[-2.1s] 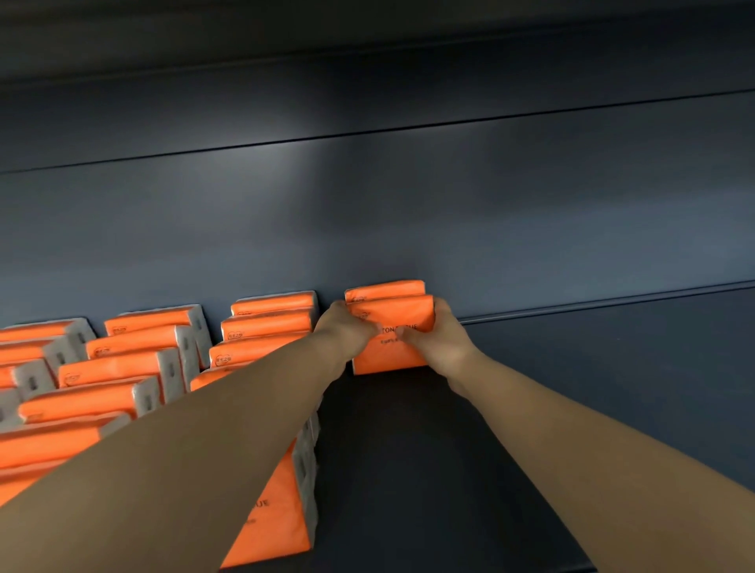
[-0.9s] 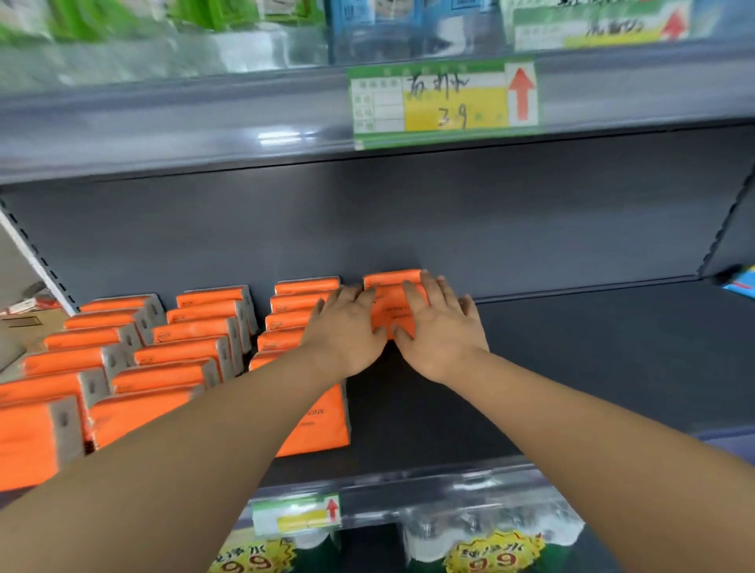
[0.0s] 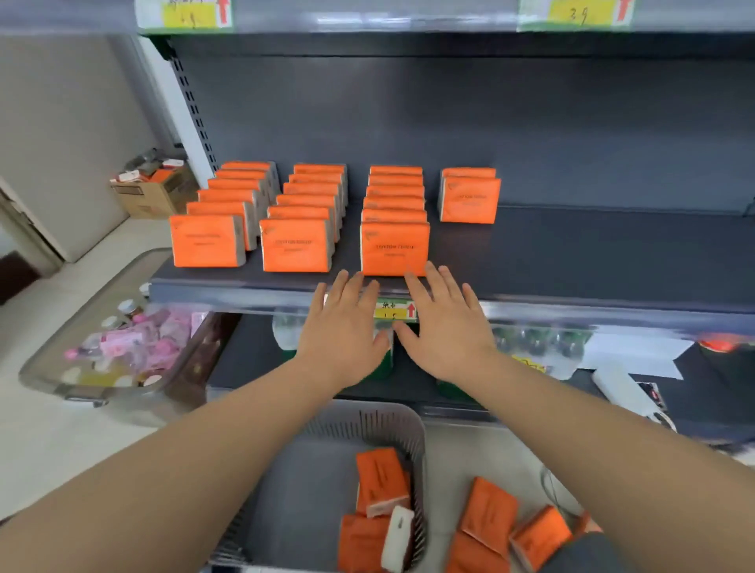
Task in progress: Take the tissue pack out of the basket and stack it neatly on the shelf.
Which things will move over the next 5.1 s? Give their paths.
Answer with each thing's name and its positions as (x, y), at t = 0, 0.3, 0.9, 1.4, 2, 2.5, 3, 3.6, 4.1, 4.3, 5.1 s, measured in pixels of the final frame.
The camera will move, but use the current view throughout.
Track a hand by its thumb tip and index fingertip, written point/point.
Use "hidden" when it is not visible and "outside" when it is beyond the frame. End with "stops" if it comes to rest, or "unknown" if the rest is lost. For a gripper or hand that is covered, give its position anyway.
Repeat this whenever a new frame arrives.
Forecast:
orange tissue pack: (382, 479) (382, 479) (382, 479) (381, 485) (389, 494) (393, 496) (379, 486) (366, 442) (387, 373) (409, 346) (503, 242)
orange tissue pack: (362, 543) (362, 543) (362, 543) (362, 543) (361, 549) (362, 549) (336, 530) (317, 477) (331, 392) (354, 354) (468, 213)
left hand: (386, 324)/(374, 273) (355, 400)/(343, 345) (340, 496)/(320, 454) (343, 524)/(322, 496) (361, 539)/(347, 537) (353, 537)/(343, 538) (329, 515)/(315, 512) (308, 462)/(297, 471) (334, 369)/(341, 378) (352, 335)/(365, 339) (516, 216)/(488, 210)
right hand: (397, 316)/(410, 264) (375, 405)/(382, 349) (387, 474)/(385, 435) (380, 480)/(378, 458) (371, 501)/(371, 464) (373, 490)/(378, 463) (371, 473)/(377, 454) (367, 432)/(382, 426) (401, 368)/(408, 364) (424, 335)/(430, 324) (530, 222)/(535, 214)

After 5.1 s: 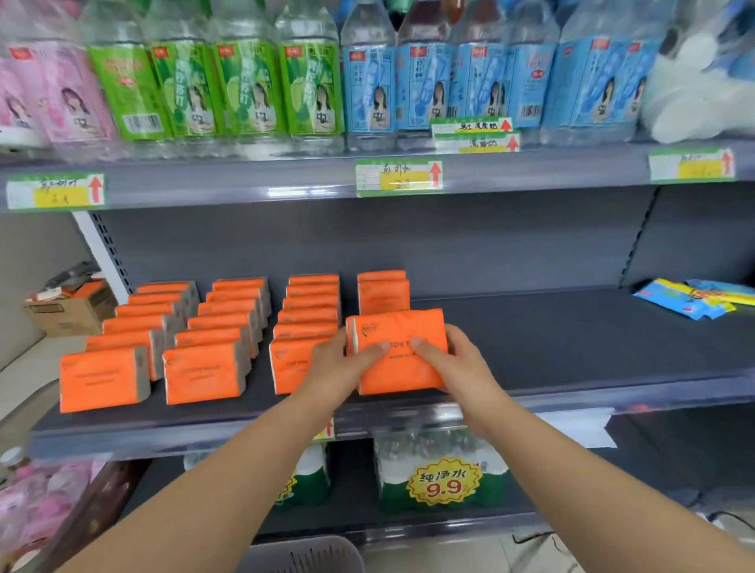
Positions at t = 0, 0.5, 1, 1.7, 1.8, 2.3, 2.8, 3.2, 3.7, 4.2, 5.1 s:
orange tissue pack: (399, 351) (403, 328) (393, 324) stops
orange tissue pack: (352, 337) (396, 298) (388, 298) stops
left hand: (395, 335)/(379, 325) (393, 323)/(387, 309) (383, 321)/(380, 304) (382, 323)/(368, 314) (381, 324)/(369, 316) (372, 310)/(357, 301) (364, 316)/(358, 295) (322, 378)/(308, 327) (262, 518)/(249, 451) outside outside
right hand: (412, 336)/(419, 325) (412, 318)/(419, 305) (401, 318)/(409, 302) (397, 320)/(409, 310) (398, 320)/(409, 310) (409, 309)/(420, 291) (388, 325)/(392, 289) (331, 384)/(340, 324) (277, 522)/(284, 437) outside/(296, 538) outside

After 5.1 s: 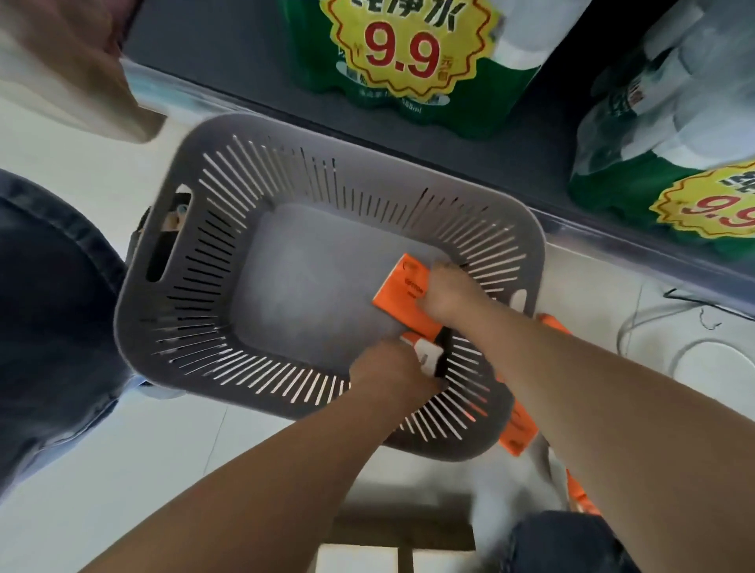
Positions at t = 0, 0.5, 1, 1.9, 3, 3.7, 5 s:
orange tissue pack: (409, 295) (407, 299) (408, 285) (600, 254) hidden hidden outside
orange tissue pack: (422, 353) (397, 355) (360, 339) (427, 196) hidden hidden hidden
left hand: (449, 379)/(412, 360) (406, 358)/(385, 340) (351, 338)/(335, 322) (434, 184)/(435, 186) unknown
right hand: (426, 295)/(438, 275) (413, 294)/(428, 274) (416, 282)/(425, 264) (648, 261)/(624, 176) unknown

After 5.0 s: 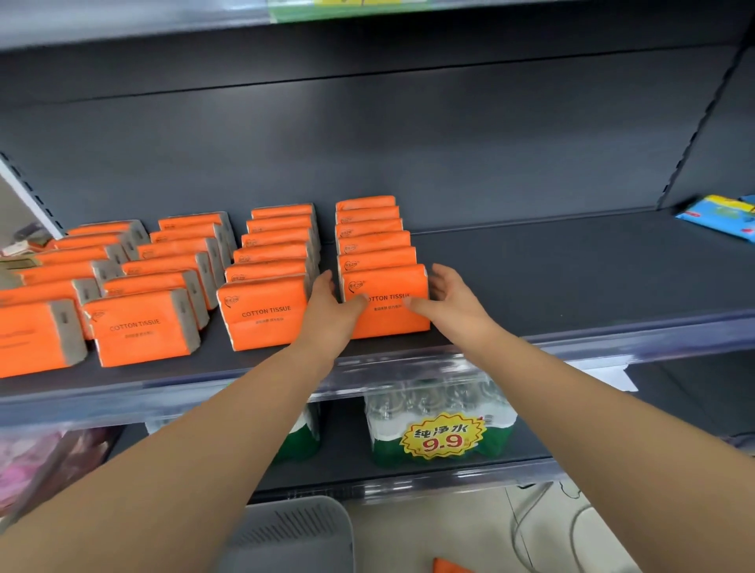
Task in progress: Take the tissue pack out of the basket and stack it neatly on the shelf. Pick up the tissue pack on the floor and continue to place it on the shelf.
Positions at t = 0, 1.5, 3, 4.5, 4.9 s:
orange tissue pack: (449, 567) (449, 567) outside (487, 525) (499, 507)
left hand: (367, 289)/(326, 268) (443, 565)/(437, 488) outside outside outside
right hand: (400, 299)/(433, 264) outside/(522, 499) outside (509, 553)/outside (529, 570)/outside

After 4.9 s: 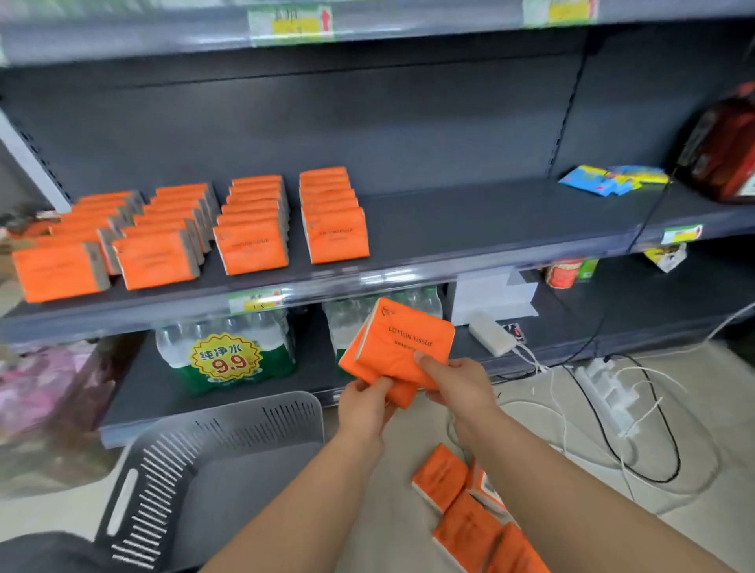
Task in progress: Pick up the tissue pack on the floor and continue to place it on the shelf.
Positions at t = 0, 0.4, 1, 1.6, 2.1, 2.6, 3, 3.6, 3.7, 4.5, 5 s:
orange tissue pack: (406, 343) (409, 318) (418, 258) (419, 198) (414, 191) (402, 180) (397, 185) stops
orange tissue pack: (377, 373) (387, 368) (407, 316) hidden hidden (396, 156) (392, 162) stops
left hand: (399, 384)/(396, 377) (412, 365)/(416, 349) (377, 259)/(390, 264) (399, 197)/(400, 192) (393, 187)/(389, 186) (384, 174)/(376, 175) (386, 186)/(377, 181) (389, 188)/(375, 185) (391, 183)/(375, 182) (414, 176)/(396, 154) (453, 230)/(441, 196)
right hand: (413, 354)/(421, 371) (418, 332)/(408, 339) (427, 265)/(430, 271) (427, 212)/(422, 194) (419, 181)/(415, 183) (409, 173)/(411, 165) (406, 180)/(405, 169) (404, 182)/(407, 167) (403, 179)/(410, 163) (424, 177)/(435, 154) (464, 229)/(480, 198)

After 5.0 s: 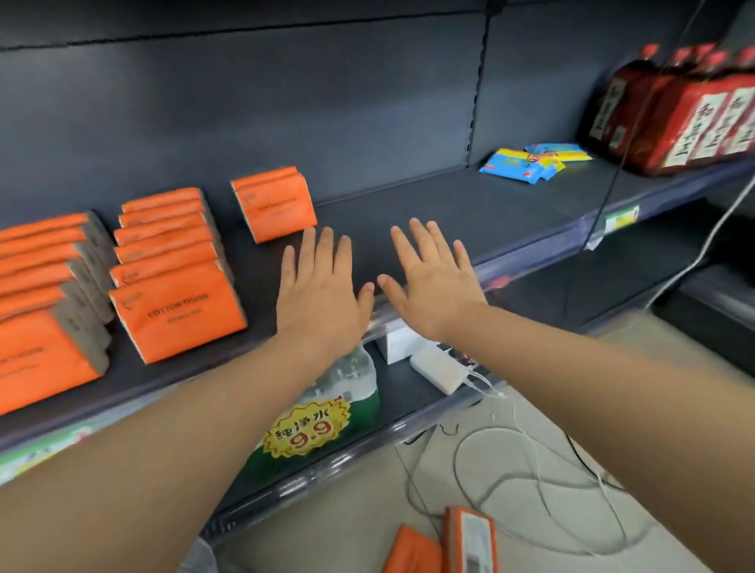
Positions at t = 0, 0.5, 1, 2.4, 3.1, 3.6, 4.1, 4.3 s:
orange tissue pack: (413, 553) (413, 553) (413, 553) (417, 572) (400, 525) (372, 538) (320, 504) (296, 458)
orange tissue pack: (471, 542) (471, 542) (471, 542) (500, 545) (472, 527) (444, 547) (403, 483) (372, 445)
left hand: (368, 278)/(341, 227) (444, 454)/(422, 387) (428, 552)/(402, 487) outside (392, 535)/(377, 531) (392, 510)/(369, 491) (325, 429)/(357, 445) (354, 446)/(317, 379)
right hand: (383, 273)/(397, 222) (477, 434)/(489, 374) (475, 550)/(492, 500) outside (505, 553)/(491, 543) (479, 521)/(438, 509) (440, 400)/(423, 394) (414, 352)/(402, 354)

